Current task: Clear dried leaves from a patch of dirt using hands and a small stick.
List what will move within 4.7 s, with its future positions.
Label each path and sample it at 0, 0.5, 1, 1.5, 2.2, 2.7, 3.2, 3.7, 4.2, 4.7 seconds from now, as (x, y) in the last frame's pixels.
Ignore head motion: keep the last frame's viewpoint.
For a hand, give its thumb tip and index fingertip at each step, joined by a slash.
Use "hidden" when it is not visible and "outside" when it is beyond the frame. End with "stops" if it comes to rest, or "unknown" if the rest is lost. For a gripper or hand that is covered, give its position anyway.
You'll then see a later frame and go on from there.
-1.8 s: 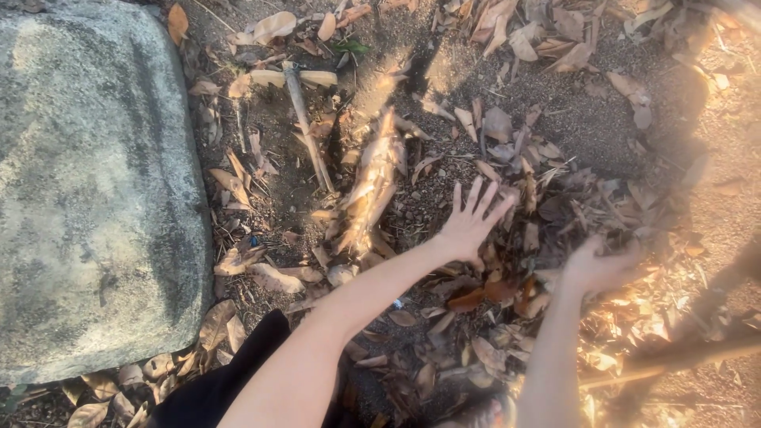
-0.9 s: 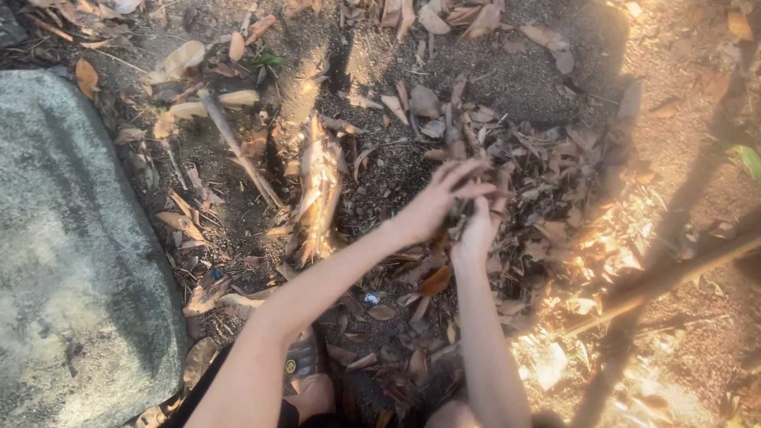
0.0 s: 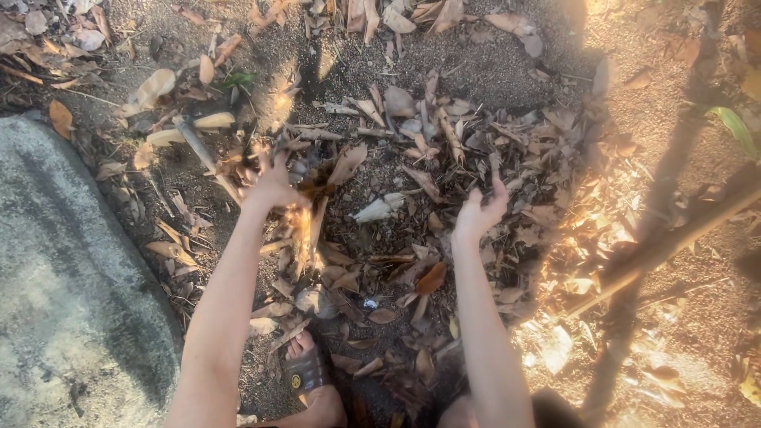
bunch of dried brown leaves: (297, 176) (496, 168) (454, 179) (338, 134) (439, 171) (420, 157) (395, 178) (406, 152) (294, 169) (458, 233)
left hand: (310, 207)/(279, 149) (441, 233)/(441, 161) (435, 231)/(443, 162) (356, 164)/(345, 137) (397, 204)/(355, 130) (409, 229)/(378, 159) (411, 216)/(363, 151) (421, 186)/(426, 153) (316, 198)/(281, 130) (415, 280)/(450, 274)
right hand: (474, 190)/(495, 174) (480, 184)/(522, 198) (441, 188)/(467, 171) (403, 170)/(402, 157) (458, 133)/(471, 120) (412, 121)/(435, 103) (392, 177)/(398, 157) (418, 166)/(418, 151) (465, 178)/(476, 161) (476, 203)/(510, 209)

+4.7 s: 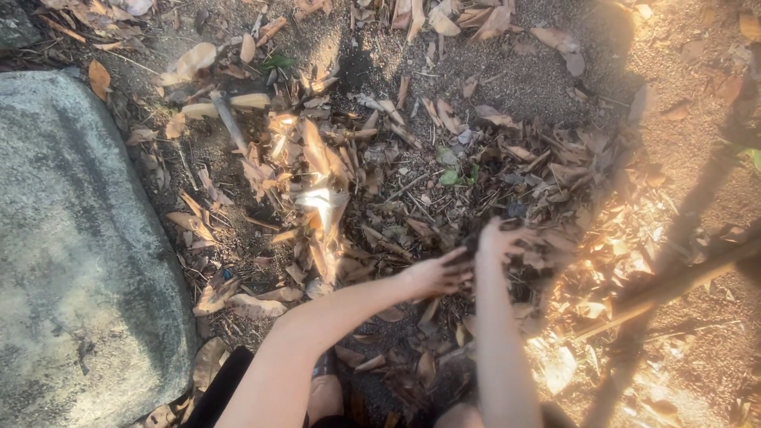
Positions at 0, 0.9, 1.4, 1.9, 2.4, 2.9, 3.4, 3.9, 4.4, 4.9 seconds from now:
bunch of dried brown leaves: (476, 244) (435, 203) (407, 161) (347, 157) (495, 205) (459, 185) (424, 148) (377, 161) (477, 176) (468, 168)
left hand: (426, 284)/(462, 283) (438, 256)/(433, 181) (398, 157)/(425, 151) (324, 202)/(330, 141) (448, 207)/(429, 129) (444, 206)/(459, 144) (413, 143)/(431, 128) (435, 213)/(433, 125) (444, 226)/(433, 147) (442, 223)/(434, 150)
right hand: (498, 216)/(531, 227) (443, 193)/(472, 181) (419, 172)/(420, 155) (467, 193)/(471, 178) (533, 206)/(564, 233) (457, 202)/(463, 197) (427, 175)/(442, 155) (501, 183)/(515, 173) (478, 189)/(506, 173) (480, 160)/(515, 147)

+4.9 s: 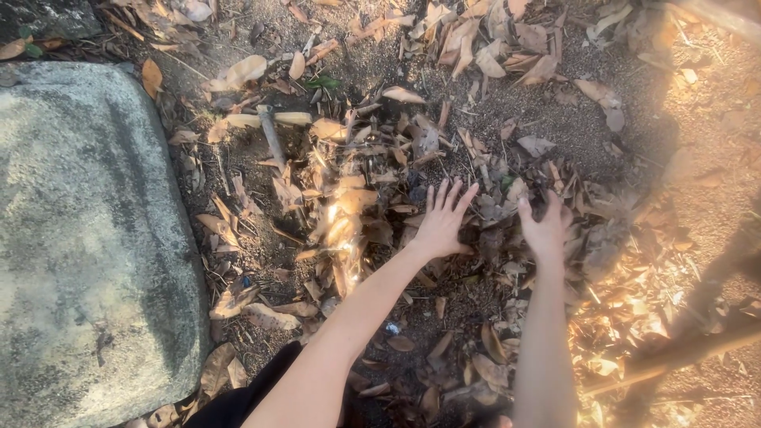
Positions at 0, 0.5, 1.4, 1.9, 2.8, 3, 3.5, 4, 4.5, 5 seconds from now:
bunch of dried brown leaves: (511, 208) (505, 206) (404, 150) (520, 220) (470, 183) (430, 182) (398, 168) (411, 187) (427, 177) (445, 176)
left hand: (471, 255)/(475, 183) (438, 232)/(485, 192) (371, 191)/(390, 122) (518, 217)/(512, 134) (446, 197)/(467, 182) (407, 215)/(414, 164) (397, 206)/(398, 161) (389, 212)/(362, 142) (397, 216)/(433, 198) (455, 259)/(491, 203)
right hand: (520, 199)/(554, 190) (489, 217)/(512, 204) (527, 220)/(539, 209) (550, 243)/(551, 247) (534, 235)/(547, 242) (488, 229)/(515, 215) (414, 202)/(435, 162) (513, 199)/(539, 203) (458, 219)/(472, 198) (567, 256)/(618, 288)

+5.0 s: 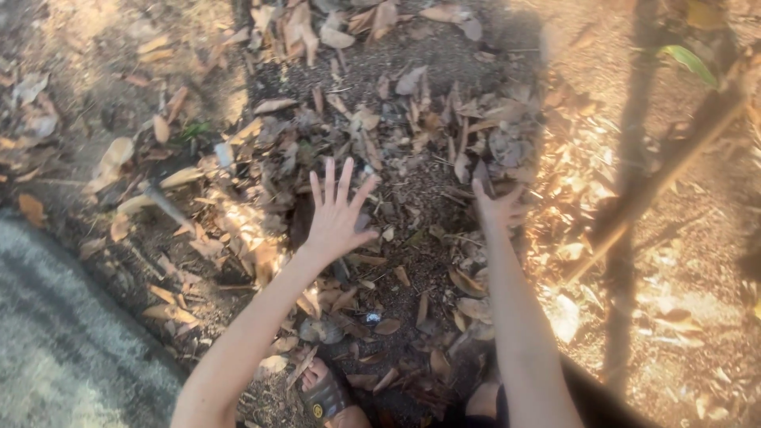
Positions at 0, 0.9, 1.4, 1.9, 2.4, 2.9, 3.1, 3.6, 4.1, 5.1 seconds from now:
bunch of dried brown leaves: (321, 172) (339, 180) (326, 197) (308, 188) (296, 199) (337, 170) (293, 188) (303, 171) (306, 208) (300, 231)
left hand: (377, 237)/(371, 174) (326, 182)/(331, 170) (370, 292)/(378, 233) (302, 236)/(318, 216) (325, 264)/(287, 201) (319, 265)/(292, 206) (319, 265)/(287, 208) (347, 227)/(323, 186) (429, 314)/(463, 285) (246, 226)/(229, 211)
right hand: (476, 179)/(532, 181) (382, 184)/(390, 170) (406, 165)/(437, 158) (355, 198)/(343, 181) (342, 166)/(380, 120) (340, 171)/(365, 135) (323, 206)/(321, 197) (364, 171)/(374, 143) (482, 220)/(510, 226) (394, 196)/(405, 178)

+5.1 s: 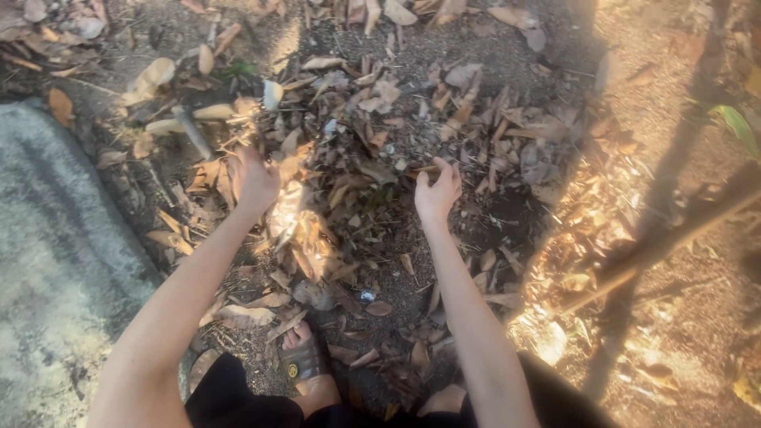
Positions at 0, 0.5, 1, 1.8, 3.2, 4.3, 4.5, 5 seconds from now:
T-shaped wooden stick rake: (194, 132) (194, 132) (193, 139) (417, 121) (503, 109) (486, 120) (467, 121) (380, 147)
bunch of dried brown leaves: (321, 184) (314, 168) (305, 161) (305, 161) (370, 133) (342, 150) (335, 155) (324, 118)
left hand: (269, 165)/(255, 145) (282, 168)/(270, 176) (233, 167)/(208, 165) (386, 156)/(389, 123) (355, 202)/(353, 153) (286, 159)/(195, 123) (275, 163)/(209, 164) (318, 108)/(274, 93)
right hand: (422, 175)/(437, 161) (394, 166)/(411, 149) (353, 193)/(375, 162) (398, 162)/(382, 162) (449, 143)/(422, 157) (474, 145)/(456, 146) (458, 143)/(442, 145) (353, 206)/(340, 220)

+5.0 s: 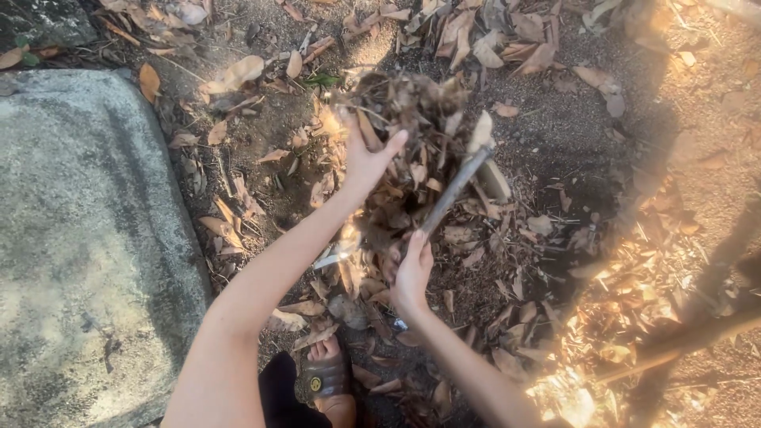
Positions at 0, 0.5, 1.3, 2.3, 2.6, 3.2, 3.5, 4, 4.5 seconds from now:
T-shaped wooden stick rake: (461, 182) (490, 157) (271, 106) (266, 123) stops
bunch of dried brown leaves: (407, 143) (405, 161) (411, 169) (496, 168) (590, 200) (427, 142) (456, 166) (590, 201) (422, 152)
left hand: (410, 134)/(364, 109) (377, 183)/(353, 180) (334, 170)/(287, 129) (496, 222)/(499, 191) (493, 225)/(493, 160) (409, 186)/(424, 169) (467, 217)/(471, 179) (480, 191)/(489, 141) (453, 199)/(423, 145)
right hand: (418, 232)/(403, 243) (437, 223)/(421, 238) (496, 187)/(516, 180) (501, 185)/(517, 176) (583, 207)/(621, 209) (473, 181)/(499, 171) (464, 182)/(467, 176) (589, 206)/(589, 194) (491, 191)/(521, 167)

